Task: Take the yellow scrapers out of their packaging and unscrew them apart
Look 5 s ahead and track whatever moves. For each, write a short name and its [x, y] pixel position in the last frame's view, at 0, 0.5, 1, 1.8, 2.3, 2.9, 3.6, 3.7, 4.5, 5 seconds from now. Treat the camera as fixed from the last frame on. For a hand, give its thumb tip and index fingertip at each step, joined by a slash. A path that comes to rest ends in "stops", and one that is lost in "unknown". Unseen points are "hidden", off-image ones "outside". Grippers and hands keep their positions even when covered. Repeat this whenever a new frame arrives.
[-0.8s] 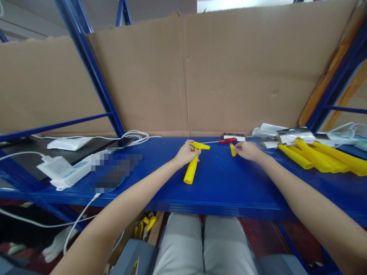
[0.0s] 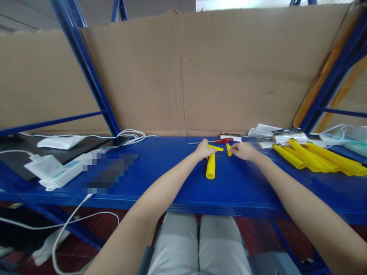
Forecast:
yellow scraper handle: [212, 161] [212, 163] [210, 163] [208, 160] [203, 154] [205, 145] stops
red-handled screwdriver: [217, 141] [217, 141] [217, 141] [217, 142] [222, 134] [249, 133] [252, 137] [251, 137] [251, 139] [244, 141]
left hand: [216, 151]/[208, 141] [218, 151]/[211, 146] [215, 157]/[212, 152] [213, 154]/[208, 150] [208, 155]/[206, 151] [208, 147]/[206, 144] [211, 141]/[207, 139] [211, 140]/[207, 138] [237, 154]/[236, 156] [199, 143]/[202, 144]
right hand: [231, 149]/[230, 152] [232, 149]/[230, 151] [231, 149]/[230, 152] [222, 142]/[219, 142] [229, 136]/[226, 134] [252, 139]/[252, 138] [256, 143]/[256, 142] [256, 144]/[257, 142] [255, 144]/[255, 143] [250, 146]/[249, 145]

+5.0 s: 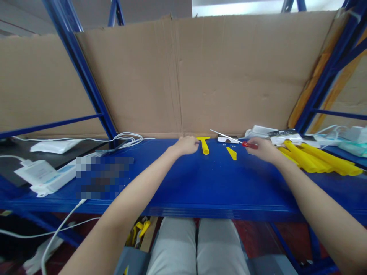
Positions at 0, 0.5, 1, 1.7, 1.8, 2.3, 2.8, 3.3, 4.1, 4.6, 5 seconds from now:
red-handled screwdriver: [241, 143] [213, 162] stops
yellow scraper: [299, 154] [299, 154] [299, 154] [299, 154] [299, 154] [302, 156] [300, 150] [257, 136] [218, 142] [213, 147] [214, 149]
black and white packaging card: [281, 137] [281, 137] [281, 137] [281, 137] [281, 137] [281, 137] [283, 137] [242, 128] [205, 135] [199, 137] [202, 141]
left hand: [196, 145]/[199, 146] [171, 142]/[170, 143] [173, 142]/[172, 143] [175, 142]/[174, 143] [175, 142]/[174, 143] [177, 142]/[176, 143] [177, 143]/[177, 143] [185, 144]/[186, 146] [198, 134]/[205, 141] [195, 141]/[196, 136] [196, 145]/[201, 139]
right hand: [246, 148]/[245, 146] [220, 164]/[219, 165] [216, 162]/[215, 162] [218, 162]/[216, 160] [217, 162]/[216, 159] [276, 143]/[280, 142] [288, 146]/[298, 143] [249, 136]/[249, 131] [216, 145]/[209, 136] [212, 150]/[206, 141] [210, 150]/[211, 141]

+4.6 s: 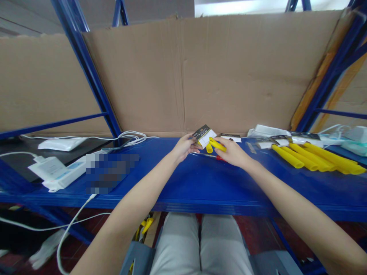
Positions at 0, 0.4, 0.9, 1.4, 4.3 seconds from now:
yellow scraper: [217, 145] [218, 148] [220, 154] [215, 151] [185, 139]
black and white packaging card: [204, 136] [206, 139] [207, 135] [203, 139] [197, 146]
left hand: [199, 140]/[200, 134] [200, 143]/[205, 137] [204, 141]/[207, 139] [205, 141]/[203, 140] [187, 126]/[193, 131]
right hand: [216, 149]/[210, 140] [214, 149]/[214, 140] [211, 148]/[209, 131] [206, 150]/[207, 128] [208, 141]/[213, 149]

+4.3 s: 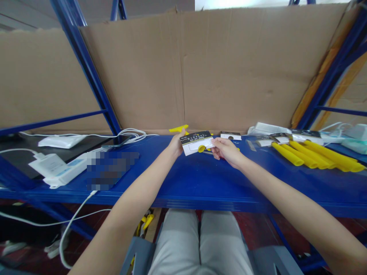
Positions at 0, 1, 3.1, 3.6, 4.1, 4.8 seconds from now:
yellow scraper: [185, 136] [189, 137] [182, 137] [187, 143] [188, 144] [191, 145]
black and white packaging card: [197, 143] [194, 149] [200, 147] hidden hidden [230, 133]
left hand: [187, 123]/[193, 128] [186, 128]/[194, 134] [180, 128]/[184, 130] [186, 132]/[188, 133] [187, 133]/[191, 134] [191, 135]/[193, 135]

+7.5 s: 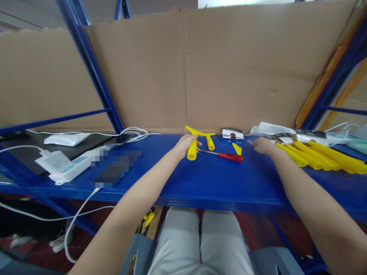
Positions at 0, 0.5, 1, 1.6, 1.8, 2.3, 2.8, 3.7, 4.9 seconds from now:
red-handled screwdriver: [218, 154] [219, 154] [224, 154] [236, 148] [236, 148] [234, 150] [232, 146] stops
yellow scraper: [193, 145] [187, 147] [180, 151] [179, 151] [179, 151] [178, 150] stops
left hand: [199, 135]/[199, 135] [196, 142]/[197, 136] [192, 151]/[193, 145] [191, 149]/[190, 146] [189, 148]/[191, 142] [189, 146]/[190, 143] [191, 144]/[190, 143] stops
right hand: [253, 146]/[249, 148] [222, 157]/[224, 158] [231, 159]/[231, 158] [242, 152]/[244, 149] [242, 152]/[243, 150] [238, 153]/[239, 152] [237, 151]/[237, 149] [237, 150]/[237, 148] [232, 150]/[235, 150]

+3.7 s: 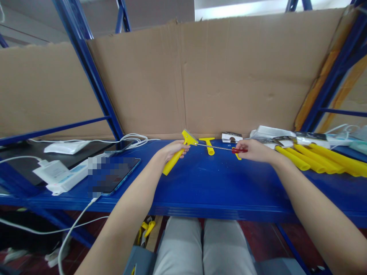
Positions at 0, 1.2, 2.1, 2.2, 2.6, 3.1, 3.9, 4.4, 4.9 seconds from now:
right hand: [237, 155]/[237, 153] [232, 154]/[235, 155] [230, 152]/[231, 154] [230, 153]/[232, 155] [229, 153]/[235, 156] [232, 152]/[233, 154] [230, 157]/[237, 158] stops

